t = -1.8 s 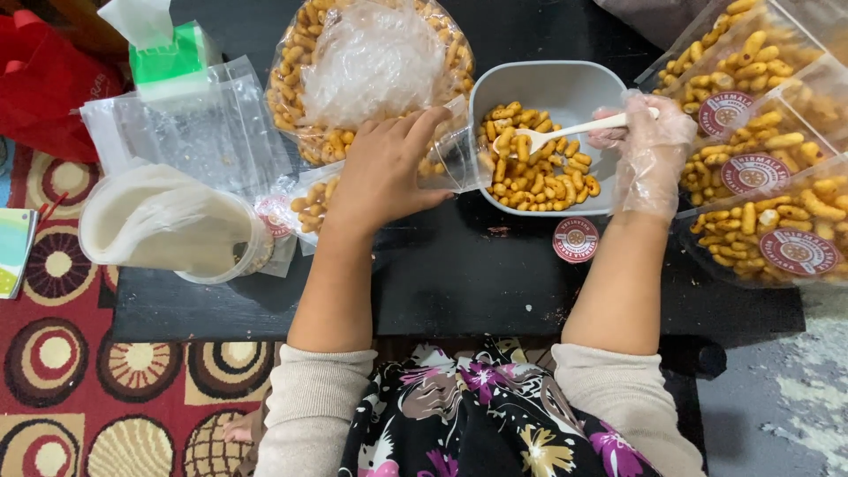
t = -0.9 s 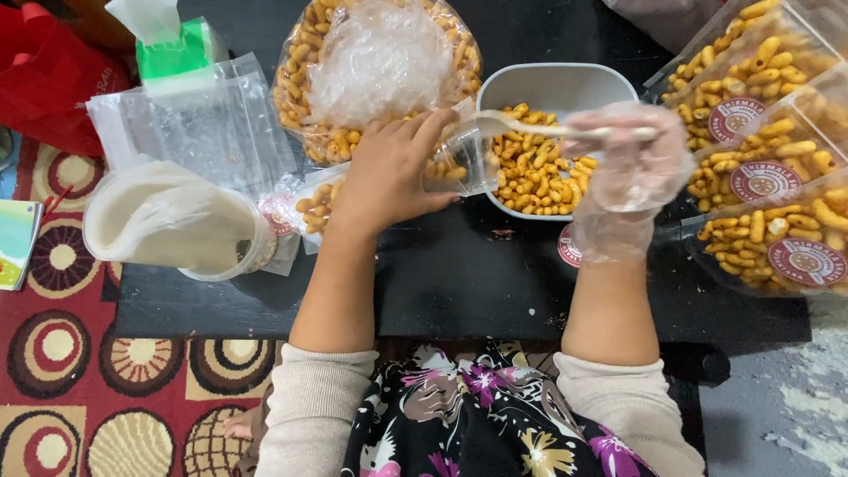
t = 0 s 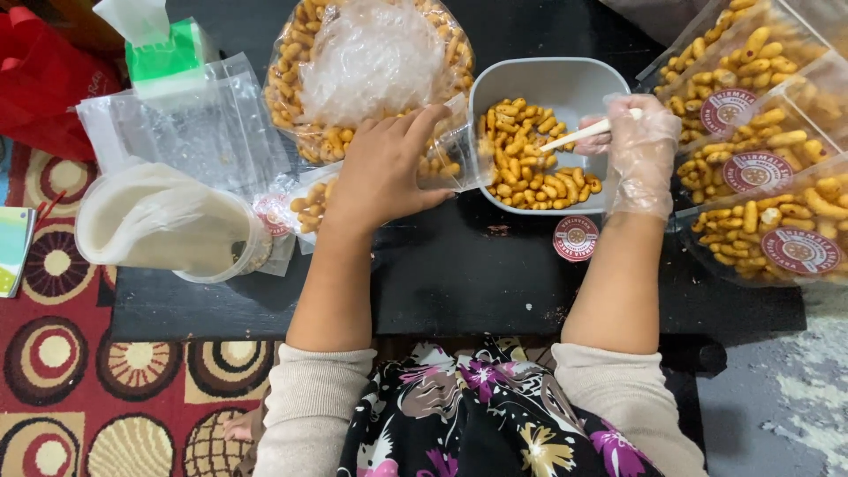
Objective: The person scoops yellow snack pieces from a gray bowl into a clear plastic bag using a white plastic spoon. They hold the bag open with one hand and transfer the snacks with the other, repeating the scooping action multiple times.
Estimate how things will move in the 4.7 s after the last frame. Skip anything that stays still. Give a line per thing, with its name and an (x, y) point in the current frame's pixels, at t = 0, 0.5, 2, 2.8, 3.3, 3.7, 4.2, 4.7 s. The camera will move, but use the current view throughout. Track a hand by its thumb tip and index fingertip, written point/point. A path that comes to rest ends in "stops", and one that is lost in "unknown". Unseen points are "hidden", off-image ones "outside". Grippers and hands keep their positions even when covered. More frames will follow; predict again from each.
white plastic spoon: (580, 134) (591, 125) (609, 111) (575, 127) (557, 119) (608, 102) (597, 136) (569, 133)
left hand: (443, 199)/(447, 111) (451, 196)/(445, 113) (438, 199)/(420, 108) (449, 206)/(446, 114) stops
right hand: (587, 101)/(591, 96) (653, 94)/(655, 93) (660, 93)/(658, 94) (628, 100)/(635, 94) (621, 95)/(620, 94) (684, 90)/(673, 85) (644, 98)/(636, 99) (624, 101)/(628, 95)

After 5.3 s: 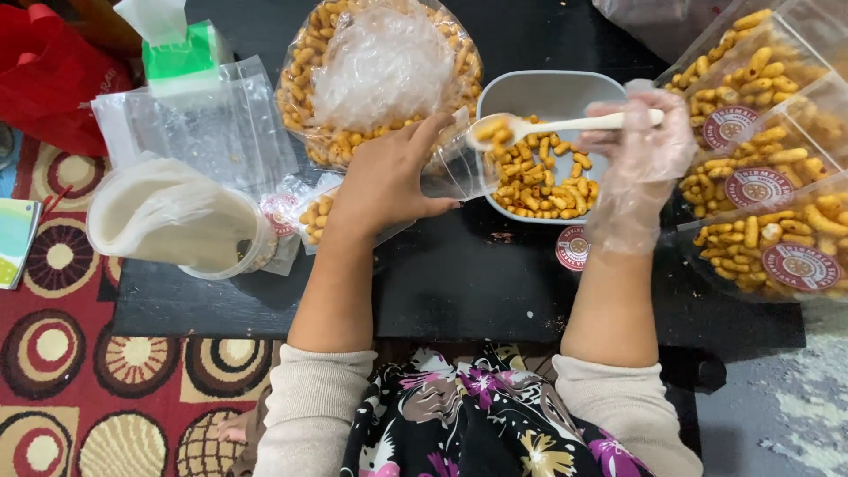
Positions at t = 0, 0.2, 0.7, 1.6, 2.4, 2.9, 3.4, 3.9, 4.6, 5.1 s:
white plastic spoon: (563, 126) (537, 142) (619, 119) (580, 137) (611, 126) (623, 153) (583, 148) (594, 133) (617, 110) (600, 140)
clear plastic snack pouch: (384, 188) (382, 190) (382, 188) (383, 189) (383, 192) (383, 191) (382, 191) (382, 190) (389, 178) (391, 172)
left hand: (456, 206)/(451, 120) (455, 206)/(451, 124) (454, 208)/(453, 127) (452, 212)/(455, 124) (454, 209)/(452, 123) (456, 209)/(454, 125) (456, 209)/(454, 124) (455, 210)/(453, 124) (444, 193)/(425, 104) (394, 185)/(359, 68)
right hand: (635, 102)/(633, 93) (601, 134)/(602, 109) (669, 103)/(665, 104) (630, 111)/(632, 107) (681, 120)/(674, 106) (676, 108)/(664, 113) (634, 110)/(633, 112) (657, 102)/(656, 104) (697, 103)/(685, 102) (651, 111)/(645, 114)

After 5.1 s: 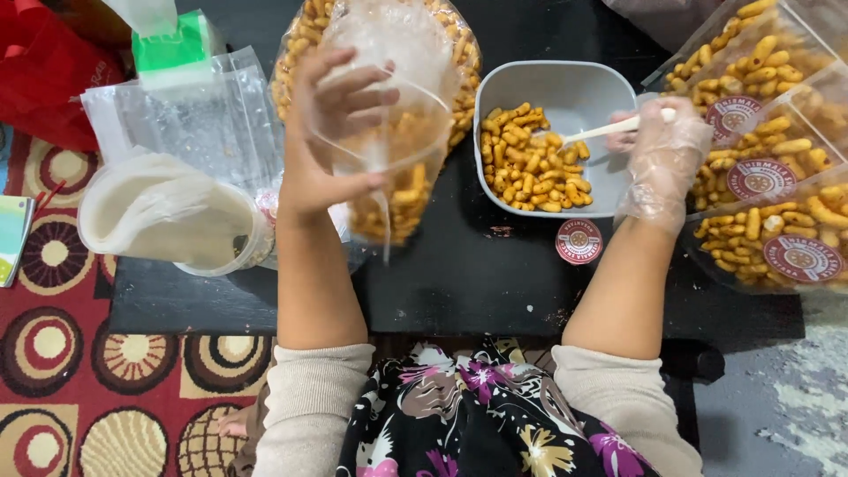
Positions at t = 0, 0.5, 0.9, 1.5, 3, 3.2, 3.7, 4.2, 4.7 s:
white plastic spoon: (599, 131) (572, 139) (586, 124) (574, 133) (587, 129) (591, 127) (534, 133) (630, 104) (582, 136)
clear plastic snack pouch: (384, 166) (375, 186) (379, 188) (378, 184) (381, 188) (381, 186) stops
left hand: (388, 179)/(350, 57) (441, 204)/(444, 110) (450, 206)/(446, 117) (445, 199)/(435, 107) (449, 203)/(453, 121) (453, 205)/(452, 115) (449, 204)/(451, 105) (448, 197)/(453, 110) (448, 205)/(457, 113)
right hand: (650, 101)/(645, 104) (621, 103)/(623, 95) (652, 93)/(652, 95) (696, 163)/(624, 125) (640, 100)/(636, 103) (648, 98)/(648, 100) (593, 115)/(593, 114) (683, 88)/(678, 93) (616, 102)/(615, 108)

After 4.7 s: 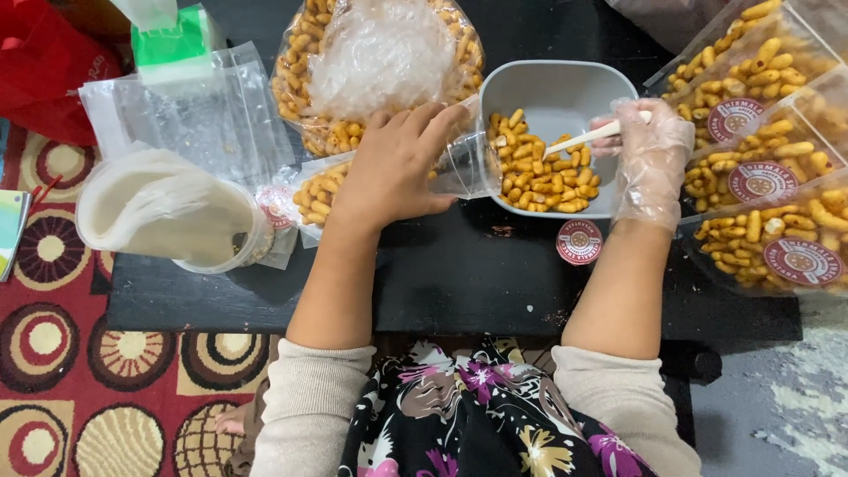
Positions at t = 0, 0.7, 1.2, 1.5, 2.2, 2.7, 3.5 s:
white plastic spoon: (586, 136) (591, 121) (568, 130) (655, 127) (588, 137) (586, 117) (624, 115)
right hand: (620, 103)/(619, 108) (654, 97)/(654, 94) (632, 127)/(621, 115) (711, 95)/(694, 90) (632, 105)/(634, 100) (660, 92)/(658, 89) (680, 98)/(676, 98)

